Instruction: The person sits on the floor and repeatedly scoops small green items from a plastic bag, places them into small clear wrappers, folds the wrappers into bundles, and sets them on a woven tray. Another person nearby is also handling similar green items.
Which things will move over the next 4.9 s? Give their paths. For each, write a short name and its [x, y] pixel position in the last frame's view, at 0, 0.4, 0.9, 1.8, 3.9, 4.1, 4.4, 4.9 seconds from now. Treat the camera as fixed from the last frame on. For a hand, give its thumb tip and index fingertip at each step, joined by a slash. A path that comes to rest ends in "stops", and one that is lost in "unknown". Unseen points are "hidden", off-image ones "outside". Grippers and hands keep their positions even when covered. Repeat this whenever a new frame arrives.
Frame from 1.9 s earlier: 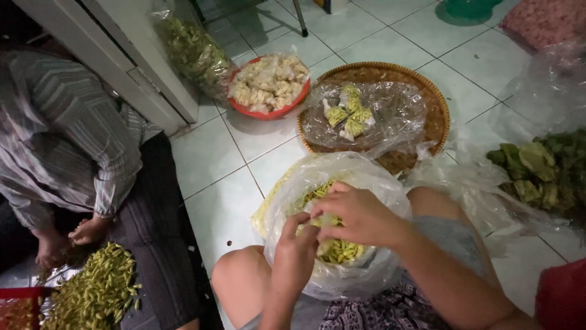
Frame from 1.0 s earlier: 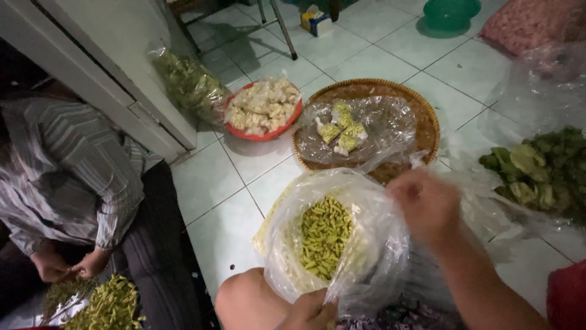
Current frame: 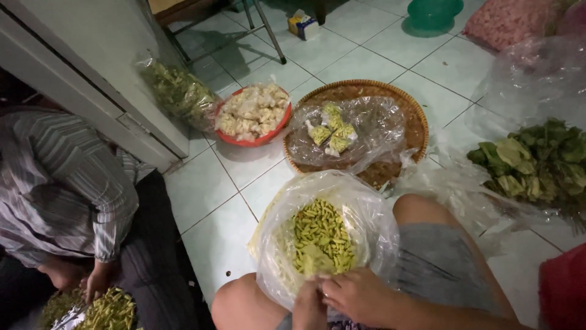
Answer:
small clear wrapper of green chilies: [318, 264] [313, 246] [329, 275] [324, 275] [357, 97] stops
small clear wrapper of green chilies: hidden hidden hidden hidden hidden [371, 154] [331, 164] [318, 250]
left hand: [328, 289]/[327, 283] [323, 273]/[319, 274] [327, 274]/[326, 273] [309, 266]/[310, 260] unknown
right hand: [325, 301]/[330, 292] [333, 262]/[337, 265] [319, 257]/[326, 254] [323, 260]/[317, 260] [355, 173]/[356, 170] [368, 160]/[372, 158] [363, 187]/[357, 173] [335, 267]/[337, 265]

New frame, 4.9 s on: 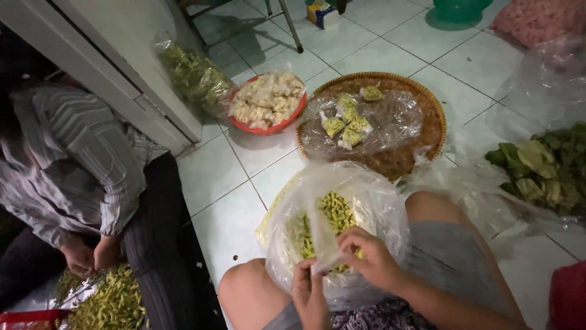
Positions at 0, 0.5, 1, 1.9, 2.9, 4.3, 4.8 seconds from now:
small clear wrapper of green chilies: [322, 240] [317, 246] [326, 250] [321, 253] [305, 239] [309, 247] [318, 246]
left hand: [320, 266]/[322, 264] [323, 259]/[321, 261] [331, 260]/[331, 262] [314, 250]/[312, 251] [311, 254]/[311, 251] [316, 265]/[313, 262] [331, 261]/[326, 253]
right hand: [338, 257]/[340, 255] [332, 262]/[343, 259] [334, 252]/[335, 243] [335, 255]/[329, 252] [358, 237]/[378, 231] [321, 225]/[319, 221] [328, 202]/[323, 208]

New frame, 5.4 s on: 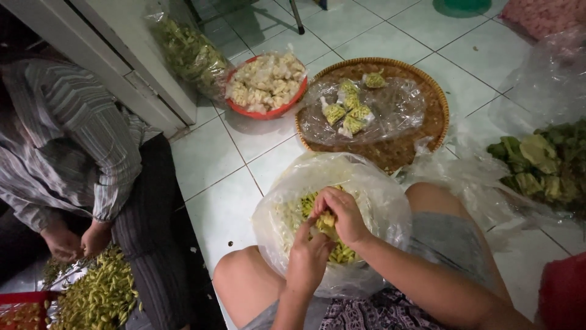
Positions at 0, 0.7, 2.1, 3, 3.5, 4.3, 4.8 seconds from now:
small clear wrapper of green chilies: [321, 229] [313, 222] [314, 226] [315, 230] [311, 232] [303, 213] [306, 218]
handful of green chilies: hidden hidden [334, 207] [317, 224] hidden hidden hidden
left hand: [333, 242]/[327, 241] [321, 237]/[320, 231] [324, 244]/[320, 238] [324, 243]/[325, 240] [325, 244]/[323, 232] [306, 229]/[306, 231] [311, 235]/[312, 234]
right hand: [326, 193]/[321, 211] [323, 224]/[311, 205] [326, 192]/[320, 196] [312, 209]/[310, 213] [312, 223]/[305, 236] [334, 240]/[327, 221] [336, 230]/[329, 234]

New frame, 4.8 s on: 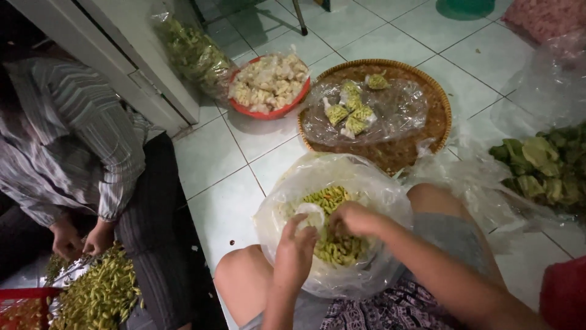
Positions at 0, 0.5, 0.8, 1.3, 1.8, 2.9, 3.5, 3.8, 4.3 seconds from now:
small clear wrapper of green chilies: [309, 218] [315, 225] [312, 225] [315, 231] [329, 238] [336, 286] [337, 289] [333, 260] [312, 235]
left hand: [314, 235]/[315, 234] [326, 236]/[324, 233] [322, 237]/[322, 234] [311, 222]/[311, 221] [324, 234]/[313, 223] [345, 273]/[361, 268] [339, 294]/[332, 295] [335, 269]/[323, 260] [321, 251]/[325, 262]
right hand: [340, 230]/[332, 234] [321, 227]/[306, 225] [314, 217]/[307, 221] [321, 213]/[307, 213] [318, 227]/[321, 224] [390, 191]/[383, 190] [350, 297]/[342, 278] [350, 268]/[361, 276] [358, 258]/[359, 262]

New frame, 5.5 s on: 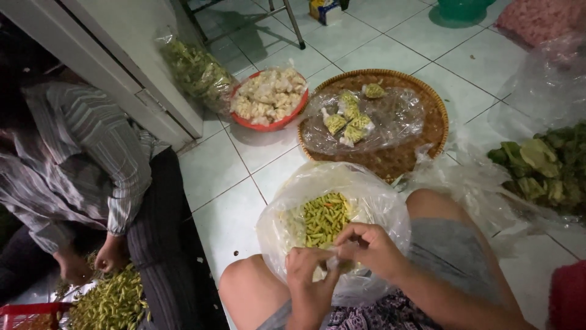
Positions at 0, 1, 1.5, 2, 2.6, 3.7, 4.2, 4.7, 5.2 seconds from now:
small clear wrapper of green chilies: [339, 262] [332, 252] [335, 250] [336, 258] [400, 122] [373, 112] stops
small clear plastic wrapper: hidden hidden hidden hidden hidden [349, 230] [318, 244] [321, 232] [330, 240]
left hand: [338, 259]/[335, 260] [325, 247]/[326, 242] [324, 242]/[323, 242] [328, 253]/[329, 253] [318, 259]/[319, 258] [347, 242]/[349, 228] [270, 247]/[272, 243] [334, 264]/[326, 273] [327, 264]/[326, 262]
right hand: [335, 252]/[336, 248] [335, 243]/[337, 228] [337, 241]/[336, 231] [333, 248]/[322, 249] [407, 109]/[414, 105] [350, 268]/[353, 269] [371, 252]/[369, 248] [321, 259]/[335, 257] [333, 257]/[327, 247]

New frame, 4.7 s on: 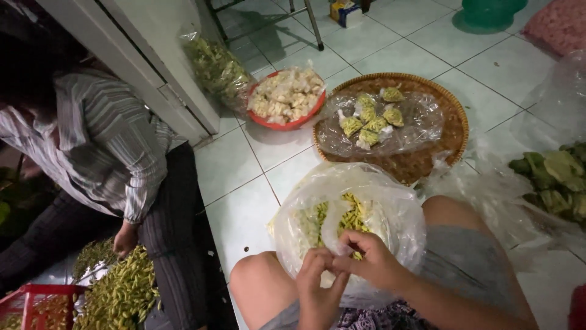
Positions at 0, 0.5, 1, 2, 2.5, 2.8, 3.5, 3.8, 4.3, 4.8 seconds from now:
small clear plastic wrapper: [333, 234] [341, 242] [341, 247] [336, 257] [333, 248] [337, 242] [302, 231] [296, 231] [312, 237] [326, 240]
left hand: [345, 266]/[336, 274] [337, 266]/[336, 264] [335, 261]/[336, 259] [327, 258]/[326, 254] [323, 250]/[322, 245] [334, 255]/[335, 256] [311, 248]/[311, 239] [299, 247]/[302, 237] [312, 258]/[315, 255] [330, 258]/[328, 247]
right hand: [332, 260]/[346, 259] [344, 259]/[337, 249] [350, 260]/[354, 250] [349, 253]/[343, 246] [345, 250]/[335, 251] [347, 250]/[340, 242] [318, 214]/[319, 204] [315, 248]/[324, 233] [333, 210]/[328, 211] [344, 196]/[338, 203]

